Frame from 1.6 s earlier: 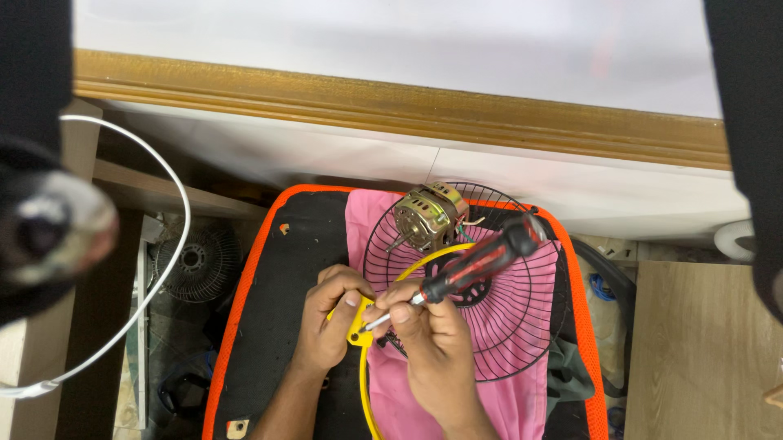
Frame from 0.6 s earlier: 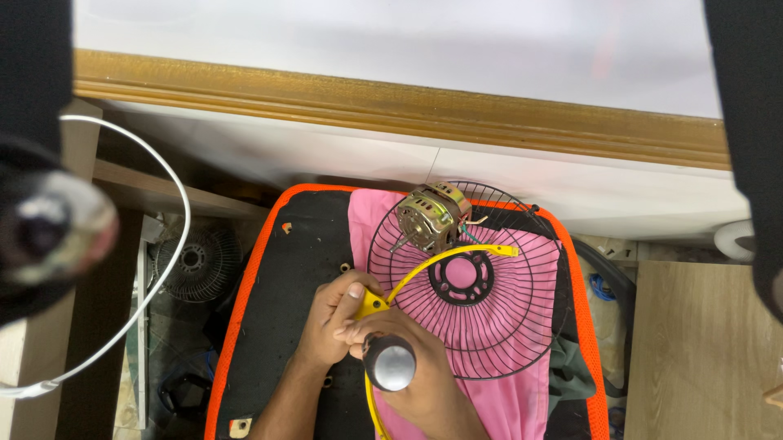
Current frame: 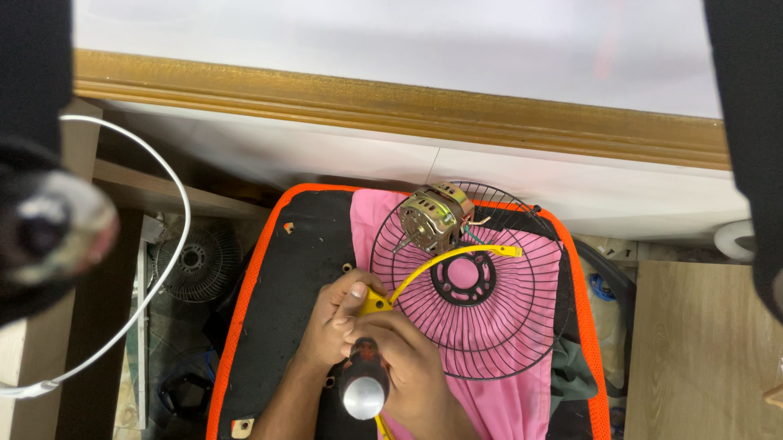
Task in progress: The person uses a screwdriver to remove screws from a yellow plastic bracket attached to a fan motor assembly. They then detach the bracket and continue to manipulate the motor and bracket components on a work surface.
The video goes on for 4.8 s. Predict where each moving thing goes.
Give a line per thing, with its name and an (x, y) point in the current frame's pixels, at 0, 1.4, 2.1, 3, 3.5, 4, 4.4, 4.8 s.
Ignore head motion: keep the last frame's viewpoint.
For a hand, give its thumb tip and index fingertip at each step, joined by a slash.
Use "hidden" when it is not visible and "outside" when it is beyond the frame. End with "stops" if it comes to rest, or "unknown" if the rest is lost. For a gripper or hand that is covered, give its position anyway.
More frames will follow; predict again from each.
red and black screwdriver: (365, 379) (358, 377) (367, 376) (367, 362) (358, 366) (363, 374) (377, 379) (368, 372)
right hand: (349, 354)/(349, 330) (380, 341)/(362, 330) (370, 344)/(358, 332) (376, 333)/(365, 323) (378, 334)/(362, 324) (378, 335)/(363, 328) (358, 354)/(365, 333) (377, 342)/(362, 330)

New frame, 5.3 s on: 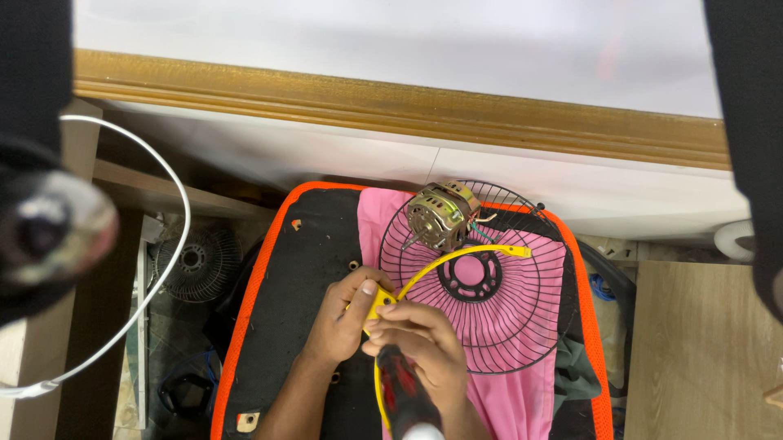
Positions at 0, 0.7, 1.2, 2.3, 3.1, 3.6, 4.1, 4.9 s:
red and black screwdriver: (403, 389) (450, 334) (431, 336) (398, 323) (411, 329) (371, 353) (544, 323) (540, 302)
curved yellow plastic bracket: (380, 308) (380, 313) (379, 317) (374, 315) (375, 312) (376, 294) (384, 311) (425, 305)
left hand: (370, 282)/(390, 291) (373, 281)/(392, 289) (373, 280)/(391, 287) (372, 281)/(391, 287) (354, 274)/(397, 287) (340, 268)/(395, 287) (364, 293)/(384, 274) (378, 335)/(363, 278)
right hand: (367, 349)/(374, 332) (394, 315)/(397, 301) (389, 314)/(385, 288) (381, 310)/(386, 295) (392, 314)/(391, 296) (356, 332)/(354, 311) (461, 328)/(464, 316) (497, 349)/(489, 336)

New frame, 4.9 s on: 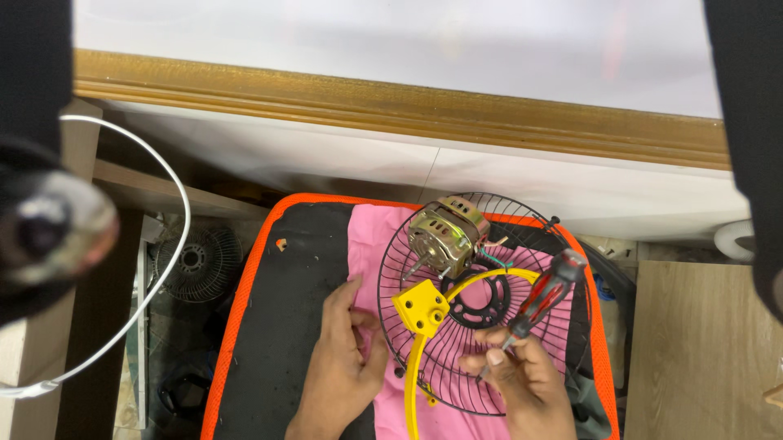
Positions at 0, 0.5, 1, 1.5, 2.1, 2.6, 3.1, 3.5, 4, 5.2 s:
red and black screwdriver: (538, 306) (530, 308) (523, 311) (515, 314) (486, 306) (505, 323) (571, 381) (554, 363) (626, 357) (559, 327)
curved yellow plastic bracket: (422, 309) (408, 327) (389, 352) (397, 334) (405, 336) (407, 351) (423, 349) (437, 354) (428, 331) (351, 300)
left hand: (374, 340)/(360, 282) (372, 334)/(361, 299) (361, 337)/(369, 305) (385, 348)/(382, 291) (409, 370)/(403, 305) (411, 380)/(404, 325) (425, 394)/(416, 322) (440, 390)/(435, 326) (424, 372)/(419, 310) (364, 317)/(342, 274)

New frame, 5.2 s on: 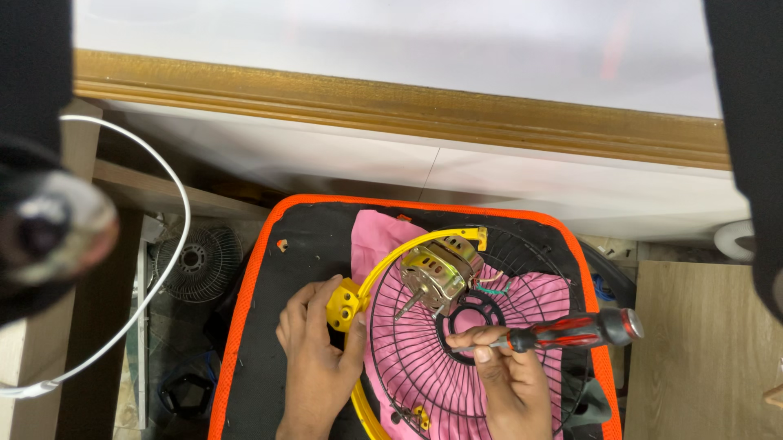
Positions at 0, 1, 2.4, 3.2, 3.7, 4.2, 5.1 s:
red and black screwdriver: (557, 334) (582, 345) (593, 306) (580, 286) (571, 288) (553, 285) (553, 278)
curved yellow plastic bracket: (347, 306) (378, 374) (418, 333) (299, 399) (289, 390) (279, 390) (280, 387)
left hand: (361, 323)/(339, 280) (377, 386)/(378, 367) (393, 384)/(404, 332) (453, 332)/(448, 304) (439, 330)/(439, 309) (424, 317)/(422, 297) (423, 314)/(422, 297)
right hand: (480, 347)/(472, 343) (504, 365)/(499, 352) (524, 321)/(522, 312) (510, 302)/(508, 291) (499, 303)/(497, 295) (482, 299)/(478, 292) (483, 293)/(478, 285)

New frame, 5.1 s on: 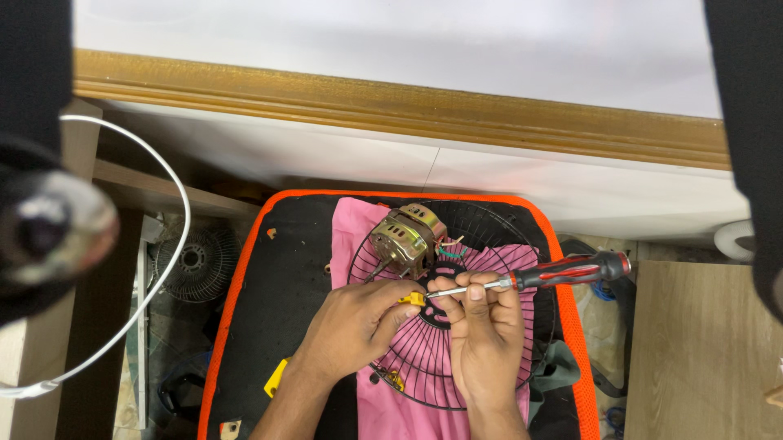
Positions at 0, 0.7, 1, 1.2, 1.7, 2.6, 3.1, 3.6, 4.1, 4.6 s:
red and black screwdriver: (544, 275) (545, 277) (547, 283) (549, 285) (549, 283) (477, 237) (470, 230) (475, 241) (538, 275) (526, 290)
right hand: (477, 289)/(472, 281) (475, 291)/(471, 284) (473, 292)/(467, 282) (470, 293)/(464, 277) (473, 293)/(463, 270) (496, 292)/(487, 291) (469, 278)/(500, 237) (483, 269)/(497, 255) (575, 297)/(559, 271) (547, 276)/(539, 259)

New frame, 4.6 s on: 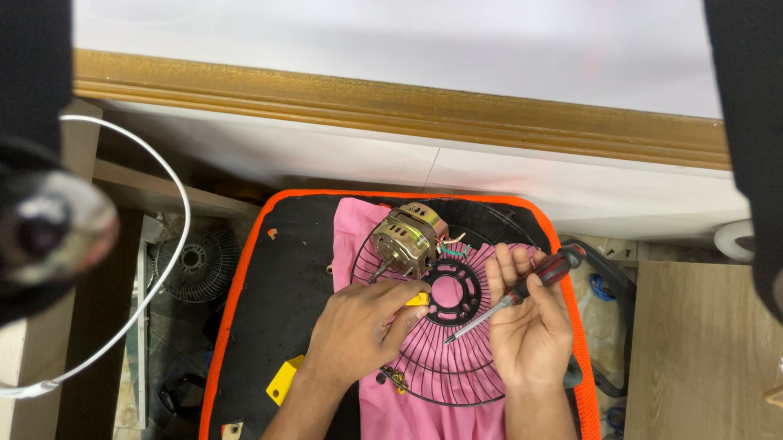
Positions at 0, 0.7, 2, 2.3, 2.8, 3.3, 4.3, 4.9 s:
red and black screwdriver: (526, 288) (538, 282) (540, 279) (542, 277) (541, 278) (544, 287) (542, 275) (545, 286)
right hand: (547, 274)/(539, 257) (540, 278)/(557, 254) (544, 281)/(546, 257) (537, 283)/(524, 264) (533, 282)/(513, 262) (540, 293)/(508, 276) (533, 282)/(518, 269) (544, 284)/(514, 265)

